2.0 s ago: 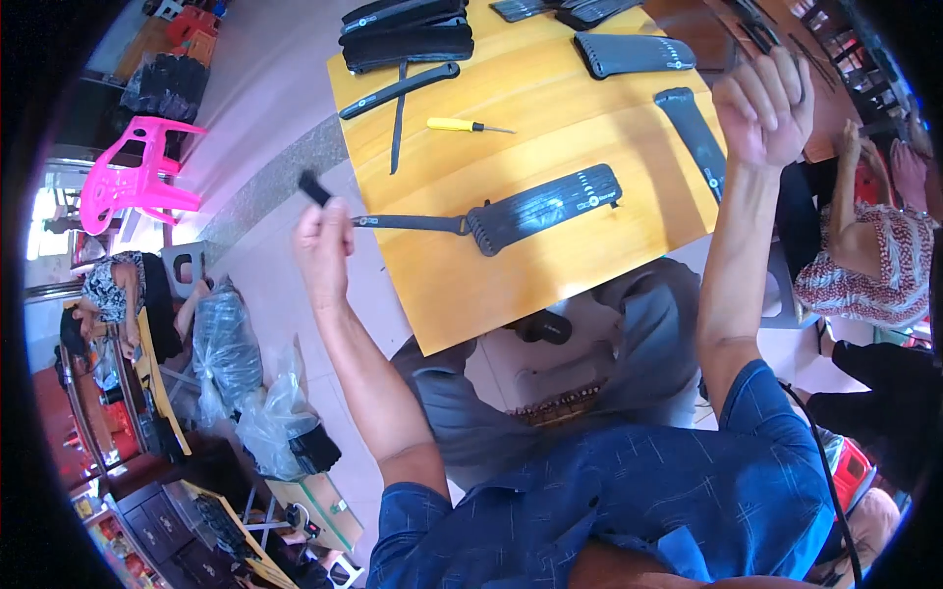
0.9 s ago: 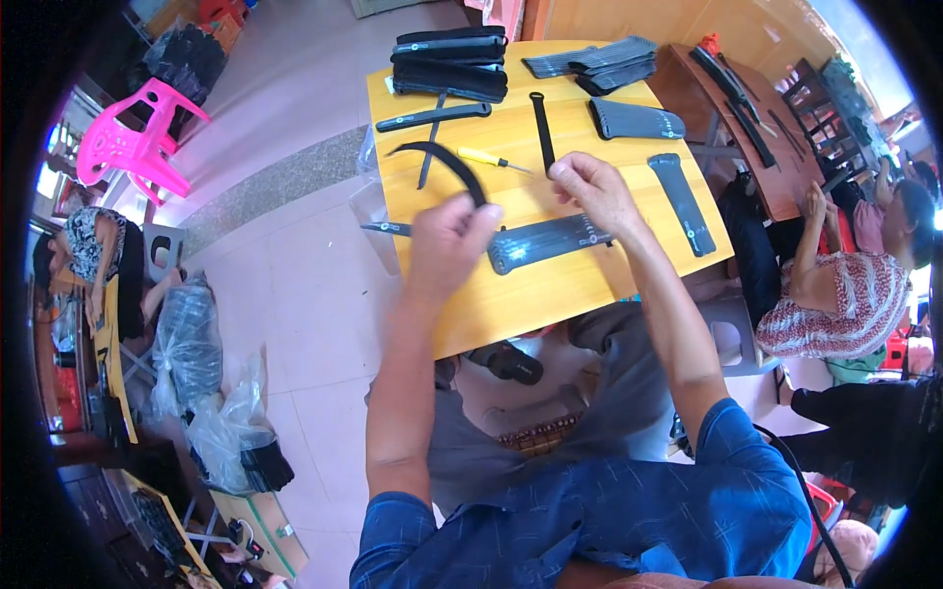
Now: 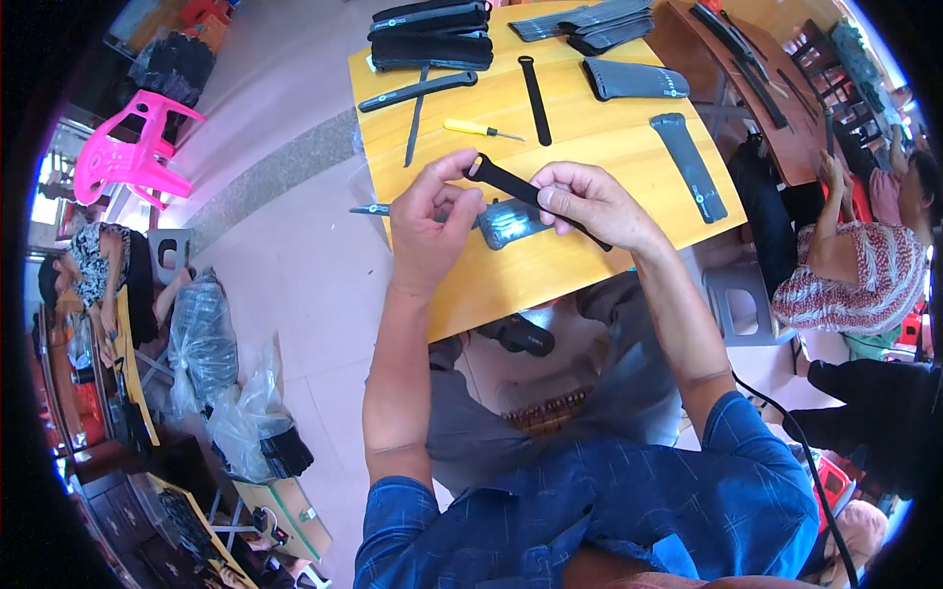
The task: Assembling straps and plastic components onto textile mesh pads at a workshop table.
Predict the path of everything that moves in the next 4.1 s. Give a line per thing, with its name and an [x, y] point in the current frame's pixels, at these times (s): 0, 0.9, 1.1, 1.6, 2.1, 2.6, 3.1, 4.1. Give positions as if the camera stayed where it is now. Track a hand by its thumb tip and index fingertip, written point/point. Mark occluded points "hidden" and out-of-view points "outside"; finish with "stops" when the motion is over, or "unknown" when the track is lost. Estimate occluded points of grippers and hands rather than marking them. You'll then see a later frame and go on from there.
black hook-and-loop strap with white logo: [536, 197] [519, 200] [522, 205] [539, 168] [545, 187] [550, 222] stops
left hand: [468, 191]/[456, 148] [442, 221]/[435, 202] [445, 218]/[442, 204] [451, 206]/[455, 189] [456, 211]/[455, 205] [475, 248]/[477, 259] [484, 251]/[476, 258] [485, 252]/[474, 259]
right hand: [538, 193]/[529, 198] [559, 185]/[550, 192] [558, 190]/[546, 200] [577, 169]/[559, 169] [594, 173]/[584, 175] [614, 195]/[616, 207] [616, 199]/[621, 212] [616, 204]/[618, 212]

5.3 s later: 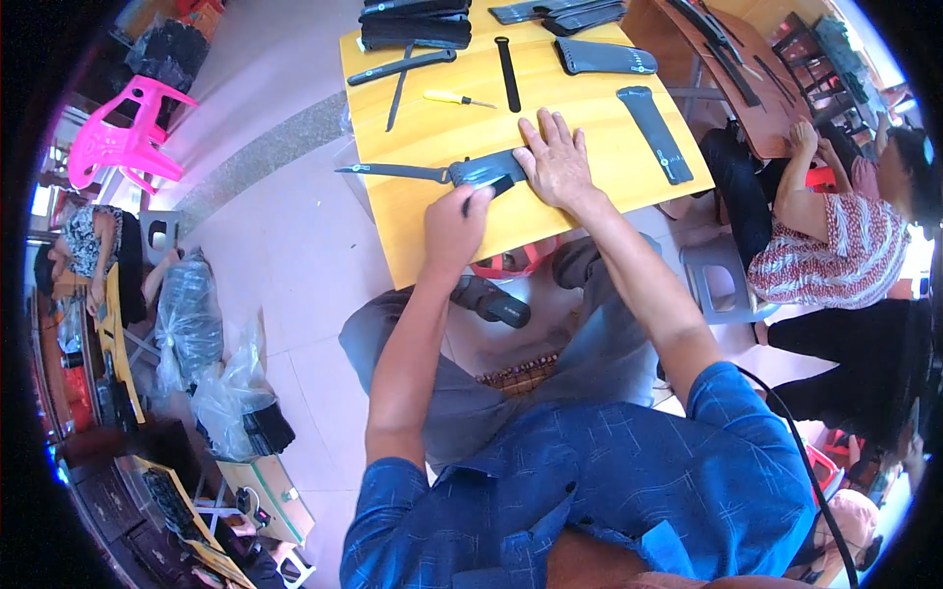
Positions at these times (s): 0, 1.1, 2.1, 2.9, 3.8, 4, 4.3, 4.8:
black hook-and-loop strap with white logo: [495, 188] [556, 292] [541, 234] [527, 190] stops
left hand: [485, 196]/[476, 209] [540, 337]/[532, 309] [472, 251]/[478, 254] [463, 207]/[470, 220] stops
right hand: [516, 152]/[527, 121] [532, 280]/[504, 270] [582, 201]/[574, 211] [588, 165]/[580, 165] stops

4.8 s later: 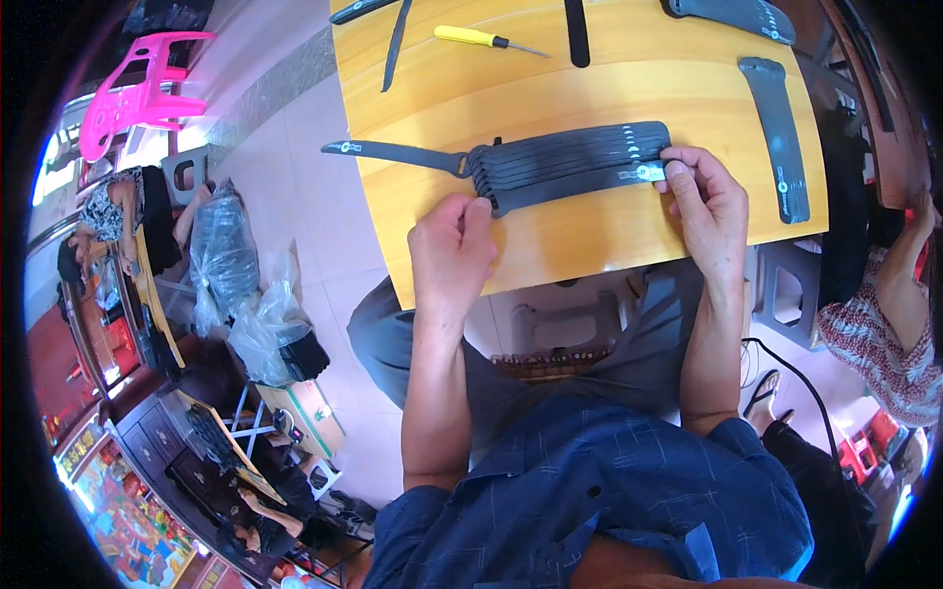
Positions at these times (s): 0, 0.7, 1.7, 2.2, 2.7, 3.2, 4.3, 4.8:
black hook-and-loop strap with white logo: [579, 184] [577, 174] [574, 162] [571, 159] [572, 169] [575, 161] stops
left hand: [481, 201]/[489, 225] [481, 187]/[481, 210] [481, 177]/[482, 209] [485, 172]/[479, 194] [528, 246]/[502, 212] [564, 253]/[523, 179] [523, 251]/[481, 195] [598, 210]/[593, 174]
right hand: [670, 162]/[663, 154] [665, 150]/[658, 146] [655, 142]/[659, 140] [652, 139]/[661, 133] [625, 182]/[638, 155] [585, 210]/[591, 151] [629, 167]/[636, 140] [677, 129]/[669, 118]

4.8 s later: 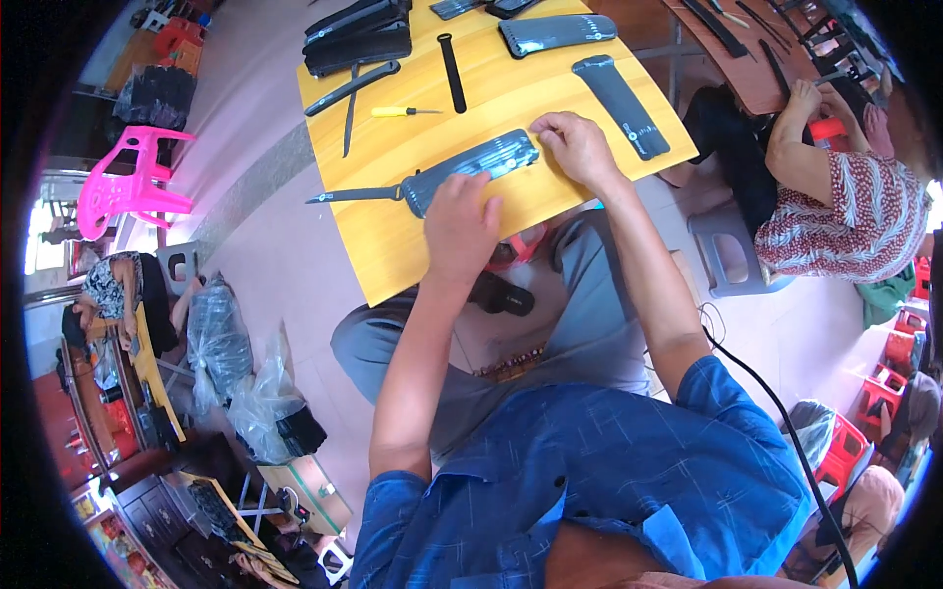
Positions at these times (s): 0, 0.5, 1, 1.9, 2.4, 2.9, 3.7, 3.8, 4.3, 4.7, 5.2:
black hook-and-loop strap with white logo: [491, 172] [458, 186] [461, 186] [461, 188] [462, 186] [283, 299] [437, 292] [476, 254] [497, 206] [498, 206] [490, 194]
left hand: [495, 201]/[482, 176] [538, 168]/[520, 152] [537, 161]/[517, 156] [533, 149]/[524, 150] [526, 150]/[520, 154] [254, 360]/[259, 363] [493, 312]/[483, 307] [463, 309]/[446, 295] [422, 251]/[431, 244] [421, 228]/[425, 233] [419, 226]/[424, 235]
right hand: [542, 134]/[537, 129] [535, 132]/[537, 136] [529, 138]/[529, 138] [530, 132]/[534, 129] [534, 141]/[542, 135] [530, 142]/[533, 134] [455, 301]/[441, 284] [484, 245]/[472, 248] [508, 193]/[497, 199] [520, 188]/[512, 190] [524, 165]/[524, 169]

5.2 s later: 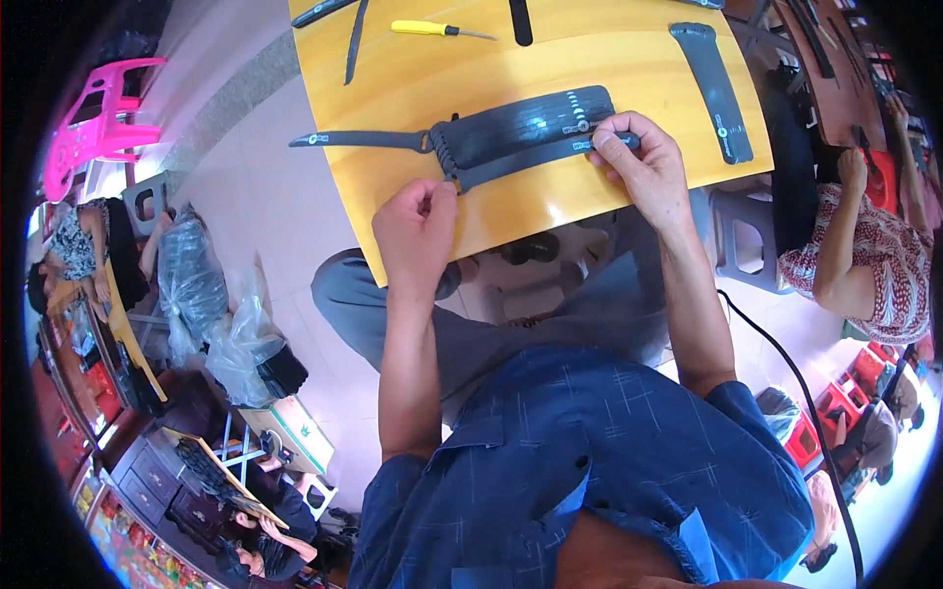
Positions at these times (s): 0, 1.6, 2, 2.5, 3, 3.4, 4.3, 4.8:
black hook-and-loop strap with white logo: [542, 155] [543, 158] [544, 157] [542, 152] [539, 140] [535, 135] [526, 133] [525, 131]
left hand: [446, 184]/[450, 195] [451, 184]/[453, 201] [453, 182]/[453, 200] [451, 177]/[449, 195] [448, 168]/[444, 185] stops
right hand: [597, 132]/[594, 136] [600, 134]/[598, 137] [599, 132]/[599, 136] [592, 126]/[594, 134] [584, 118]/[588, 126] [580, 116]/[584, 124] [583, 116]/[589, 113] [587, 115]/[598, 113]

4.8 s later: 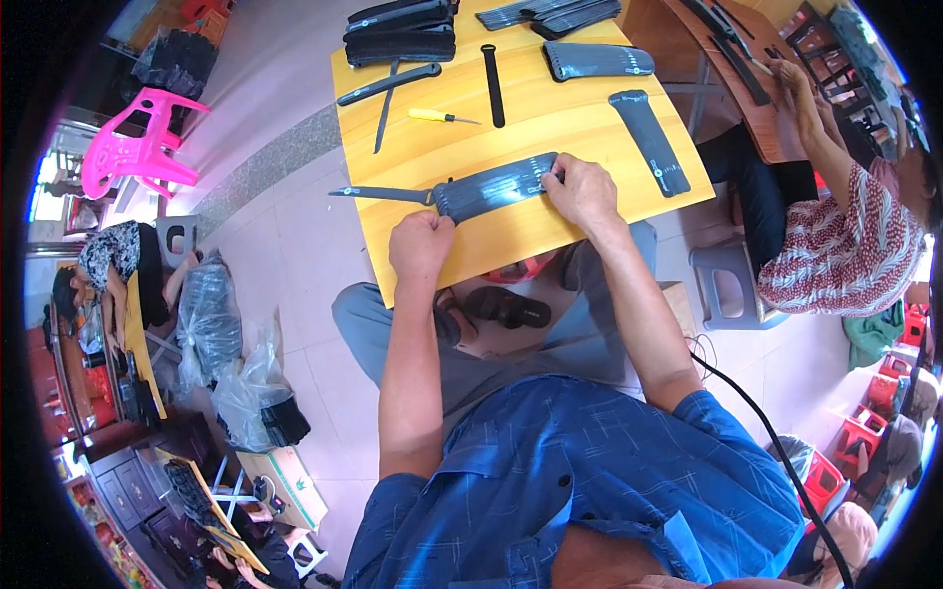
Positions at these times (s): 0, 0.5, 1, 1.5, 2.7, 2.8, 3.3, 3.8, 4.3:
black hook-and-loop strap with white logo: [382, 193] [382, 193] [382, 193] [382, 193] [382, 193] [382, 193] [372, 197] [335, 274] [380, 295]
left hand: [443, 220]/[439, 237] [448, 229]/[444, 243] [529, 255]/[505, 204] [479, 259]/[439, 217] [348, 198]/[359, 209] [348, 183]/[363, 194] [342, 195]/[339, 202] [307, 283]/[305, 284] [380, 280]/[372, 285]
right hand: [549, 178]/[559, 176] [567, 180]/[572, 170] [524, 235]/[529, 187] [519, 230]/[543, 177] [465, 230]/[472, 177] [448, 232]/[451, 181] [438, 202]/[444, 179] [440, 196]/[442, 178] [417, 315]/[403, 289]

